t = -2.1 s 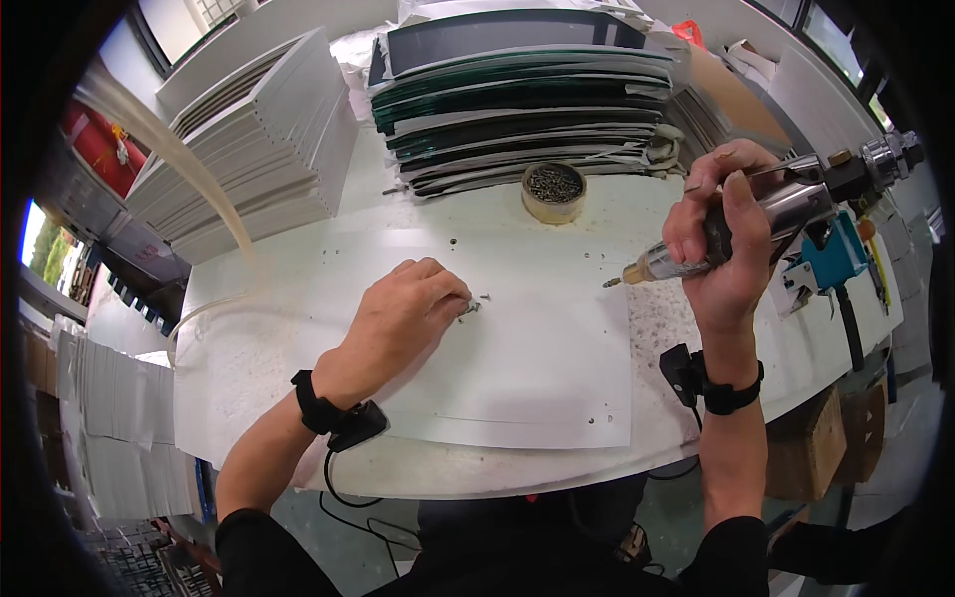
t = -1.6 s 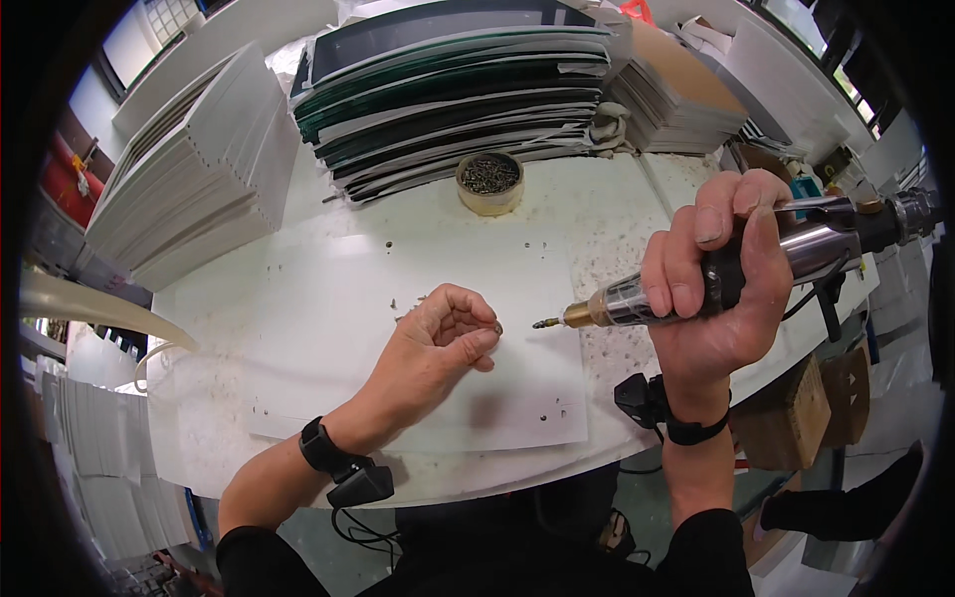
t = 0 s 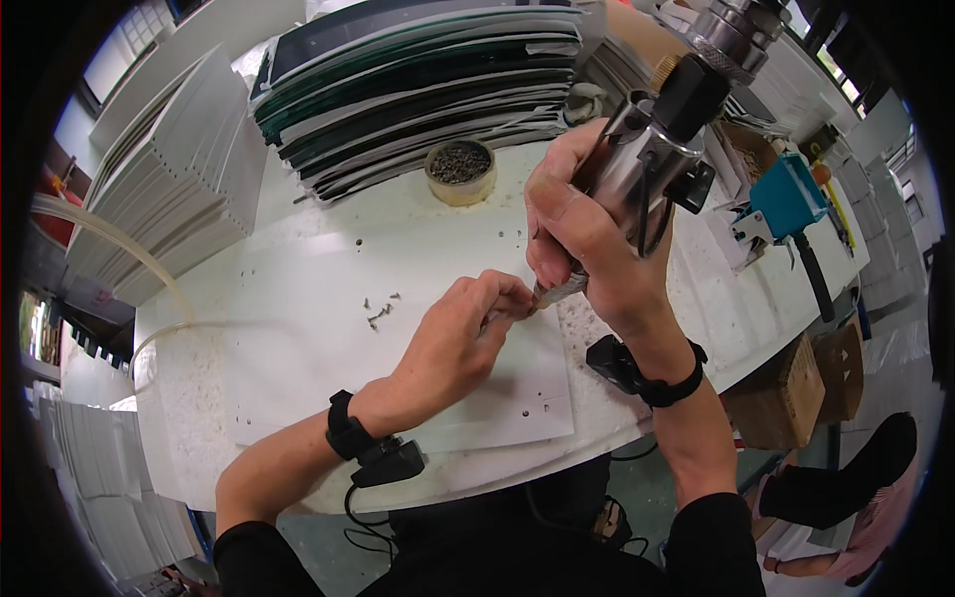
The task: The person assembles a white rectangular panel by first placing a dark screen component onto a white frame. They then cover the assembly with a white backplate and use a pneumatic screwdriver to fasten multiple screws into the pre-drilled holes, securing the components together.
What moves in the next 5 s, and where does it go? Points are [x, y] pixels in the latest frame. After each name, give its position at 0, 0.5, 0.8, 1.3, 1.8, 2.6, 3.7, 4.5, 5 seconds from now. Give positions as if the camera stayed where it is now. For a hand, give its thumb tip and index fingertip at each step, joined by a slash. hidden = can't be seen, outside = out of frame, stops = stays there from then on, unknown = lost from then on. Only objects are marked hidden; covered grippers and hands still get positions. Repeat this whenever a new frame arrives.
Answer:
pneumatic screwdriver: [642, 172] [636, 200] [753, 246] [722, 303] [770, 362] [796, 426] [778, 377] [655, 326] [785, 384]
small screw: hidden hidden hidden hidden hidden [532, 415] [540, 393] stops
left hand: [509, 321]/[519, 298] [500, 328]/[514, 298] [380, 320]/[375, 294] [360, 310]/[355, 296] [368, 321]/[363, 308] [506, 407]/[506, 385] [524, 395]/[529, 373] [509, 387]/[516, 369] [413, 327]/[421, 305]
right hand: [533, 187]/[550, 180] [516, 226]/[527, 196] [672, 220]/[658, 193] [665, 367]/[680, 329] [739, 404]/[732, 378] [812, 381]/[781, 375] [680, 365]/[694, 327] [526, 385]/[543, 367] [696, 375]/[698, 312]

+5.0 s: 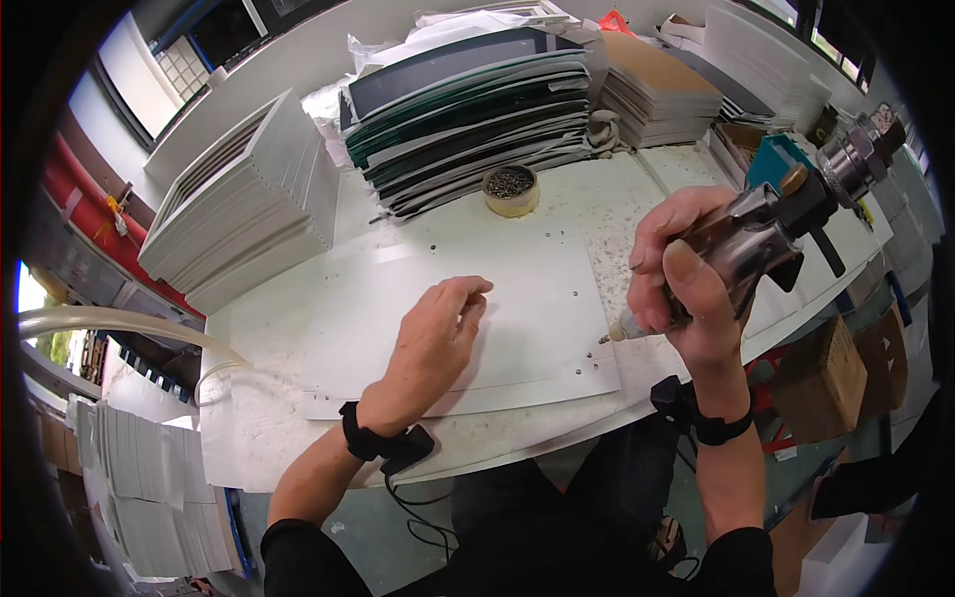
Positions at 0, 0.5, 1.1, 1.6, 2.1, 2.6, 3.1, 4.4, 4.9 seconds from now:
pneumatic screwdriver: [739, 246] [761, 256] [771, 222] [732, 220] [725, 214] [617, 108] [595, 114] [758, 234] [808, 275]
white panel with backplate: [455, 316] [455, 316] [455, 316] [455, 316] [455, 316] [455, 316] [455, 316] [473, 299] [554, 308]
small screw: hidden hidden [571, 328] [568, 329] [564, 326] [564, 242] [559, 230] hidden hidden
left hand: [478, 306]/[484, 287] [440, 289]/[436, 282] [563, 326]/[560, 318] [563, 335]/[559, 314] [559, 327]/[560, 313] [553, 247]/[555, 233] [540, 244]/[547, 234] [335, 375]/[329, 352] [499, 323]/[503, 299]
right hand: [666, 246]/[663, 215] [690, 256]/[690, 229] [745, 172]/[735, 179] [725, 173]/[707, 182] [715, 164]/[699, 176] [558, 102]/[562, 109] [538, 116]/[545, 121] [665, 205]/[643, 213] [782, 238]/[770, 247]

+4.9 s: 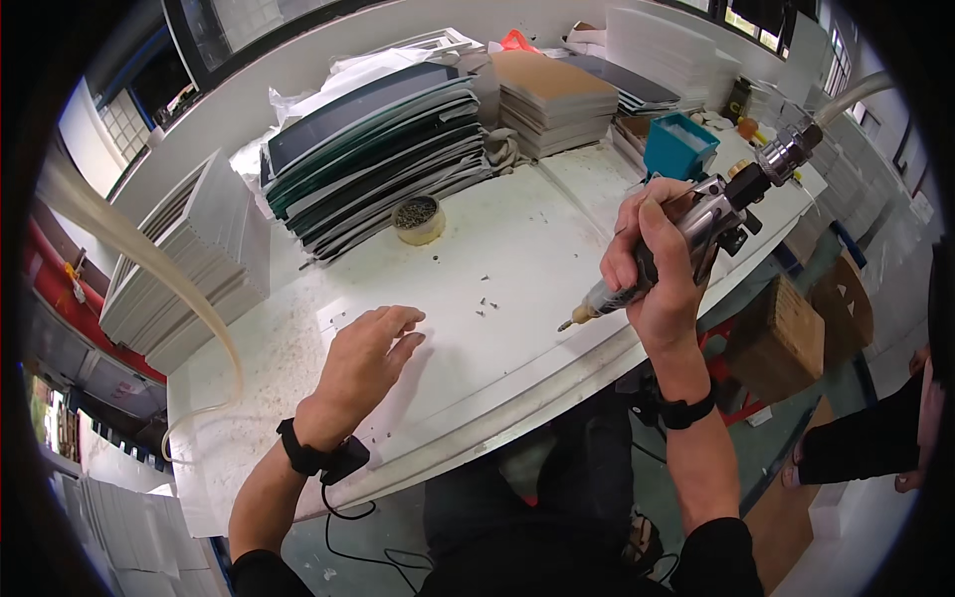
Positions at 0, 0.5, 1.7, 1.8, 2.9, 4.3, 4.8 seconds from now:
pneumatic screwdriver: [689, 231] [706, 251] [666, 261] [665, 263] [626, 275] [501, 275] [601, 204]
left hand: [419, 340]/[419, 318] [464, 317]/[471, 310] [477, 367]/[469, 357] [480, 369]/[472, 362] [490, 380]/[487, 370] [491, 419]/[495, 373] [481, 307]/[486, 296]
right hand: [650, 203]/[644, 216] [677, 224]/[669, 230] [650, 223]/[634, 238] [648, 224]/[633, 238] [620, 232]/[601, 240] [441, 322]/[458, 301] [554, 201]/[558, 203]

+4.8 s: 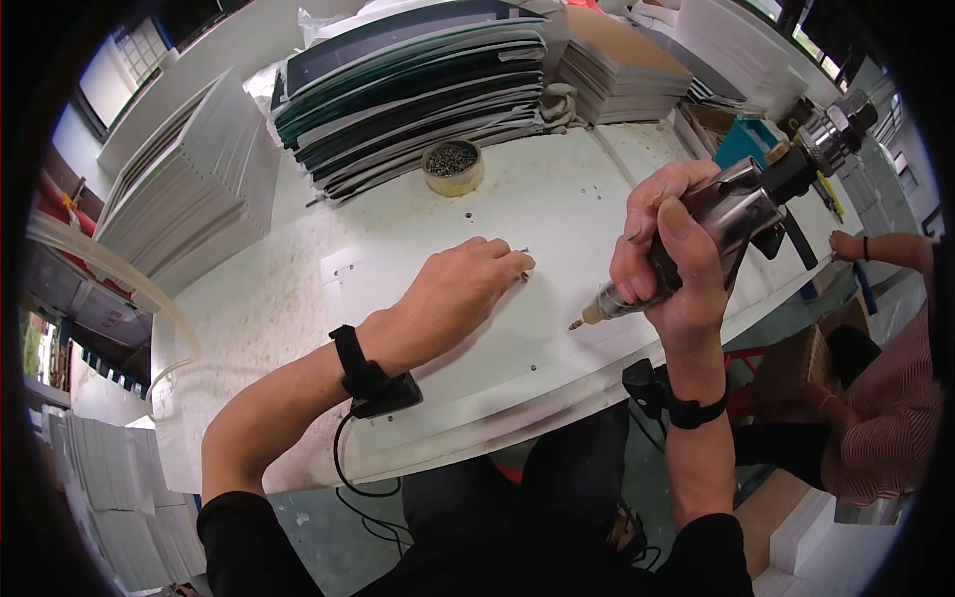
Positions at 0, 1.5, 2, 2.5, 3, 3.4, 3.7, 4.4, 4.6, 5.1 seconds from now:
pneumatic screwdriver: [716, 221] [608, 166] [593, 158] [502, 80] [505, 88] [496, 80] [486, 91] [676, 131] [674, 164] [573, 211]
small screw: [525, 275] [489, 304] [489, 303] [491, 229] [491, 232] [475, 225] [475, 229] hidden hidden hidden
small screw: hidden hidden hidden [522, 250] [522, 250] [522, 250] [522, 250] [522, 251] [523, 251] [454, 313]
left hand: [515, 285]/[522, 272] [453, 296]/[454, 284] [455, 288]/[458, 280] [465, 223]/[471, 218] [461, 234]/[470, 222] [451, 261]/[462, 227] [449, 263]/[461, 232] [523, 257]/[516, 251] [508, 257]/[501, 252] [401, 321]/[391, 313]
right hand: [664, 201]/[660, 200] [620, 96]/[590, 105] [597, 95]/[567, 105] [445, 69]/[457, 84] [449, 80]/[460, 96] [436, 84]/[450, 102] [424, 112]/[439, 124] [644, 98]/[630, 107] [678, 114]/[653, 110] [571, 146]/[525, 146]

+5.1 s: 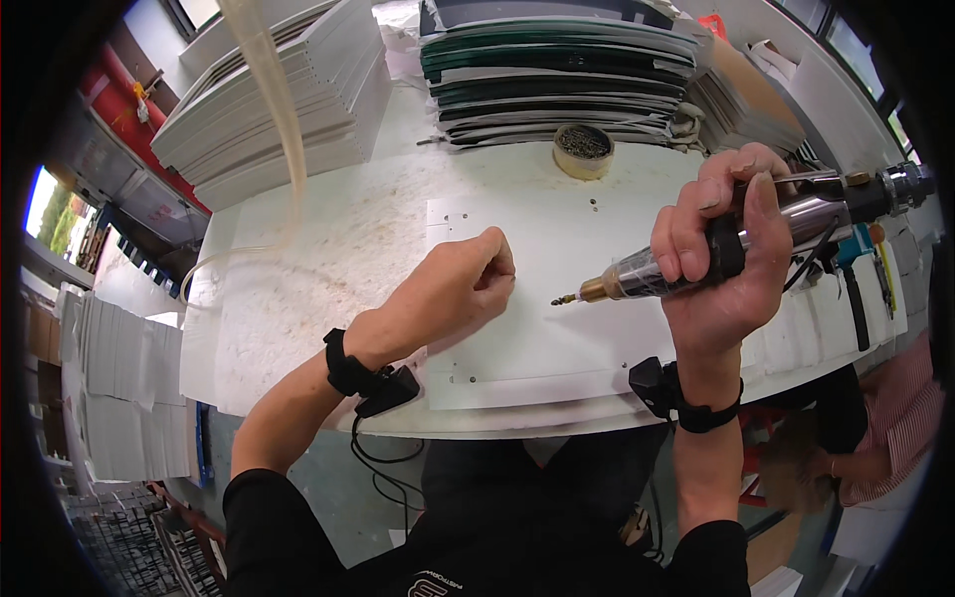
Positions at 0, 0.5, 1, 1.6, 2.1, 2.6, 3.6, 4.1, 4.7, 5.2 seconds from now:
pneumatic screwdriver: [754, 239] [661, 245] [595, 242] [497, 250] [432, 265] [831, 242] [831, 270] [833, 275] [834, 285] [727, 277]
small screw: [565, 293] [475, 343] [471, 351] [403, 379] [419, 384] hidden hidden hidden hidden hidden
small screw: [634, 286] [634, 286] [634, 286] [634, 286] [634, 286] [634, 286] [634, 286] [634, 286] [619, 289] [506, 350]
left hand: [504, 285]/[496, 274] [465, 351]/[457, 331] [460, 359]/[457, 344] [430, 359]/[443, 342] [421, 359]/[440, 337] [608, 296]/[619, 281] [612, 282]/[619, 274] [624, 288]/[627, 277] [601, 293]/[606, 284] [492, 357]/[486, 337]
right hand: [767, 186]/[730, 169] [686, 176]/[647, 186] [563, 186]/[538, 203] [380, 280]/[413, 265] [349, 325]/[364, 302] [809, 191]/[783, 202] [796, 235]/[784, 243] [808, 233]/[796, 242] [825, 240]/[803, 239] [772, 201]/[727, 200]

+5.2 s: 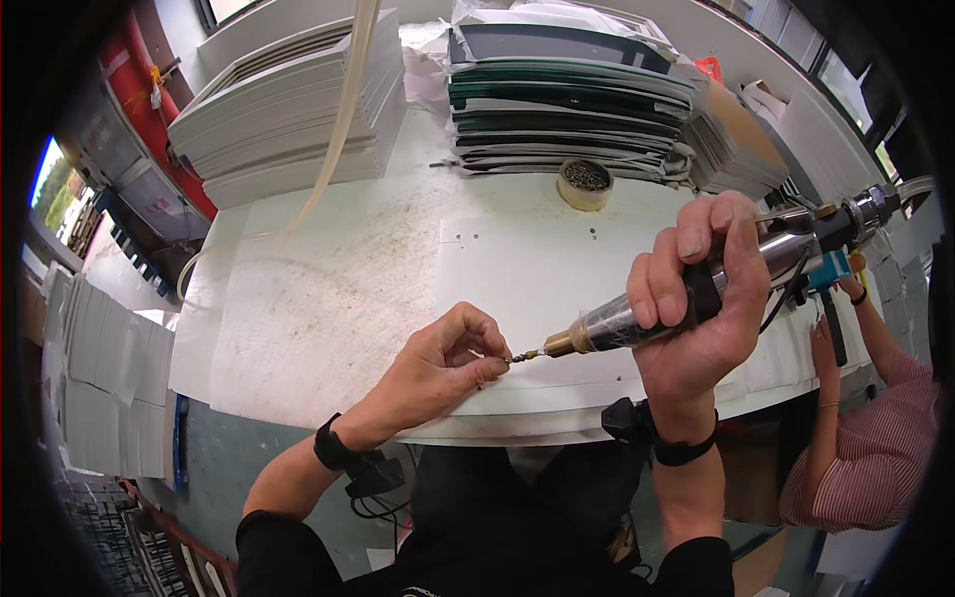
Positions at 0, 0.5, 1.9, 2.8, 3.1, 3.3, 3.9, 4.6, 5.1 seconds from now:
pneumatic screwdriver: [716, 281] [643, 255] [510, 159] [495, 157] [477, 187] [444, 181] [792, 148] [742, 159] [643, 158]
small screw: [512, 360] [480, 351] hidden [460, 294] stops
left hand: [501, 363]/[496, 345] [473, 356]/[462, 336] [460, 308]/[462, 296] [447, 296]/[459, 283] [443, 291]/[458, 280] [441, 287]/[452, 283] [569, 176]/[570, 173] [564, 169]/[554, 164] [463, 271]/[462, 258]
right hand: [751, 221]/[716, 221] [663, 174]/[618, 186] [445, 182]/[454, 180] [417, 181]/[435, 183] [399, 213]/[422, 223] [390, 229]/[401, 217] [742, 126]/[748, 127] [697, 129]/[694, 147] [630, 93]/[613, 120]

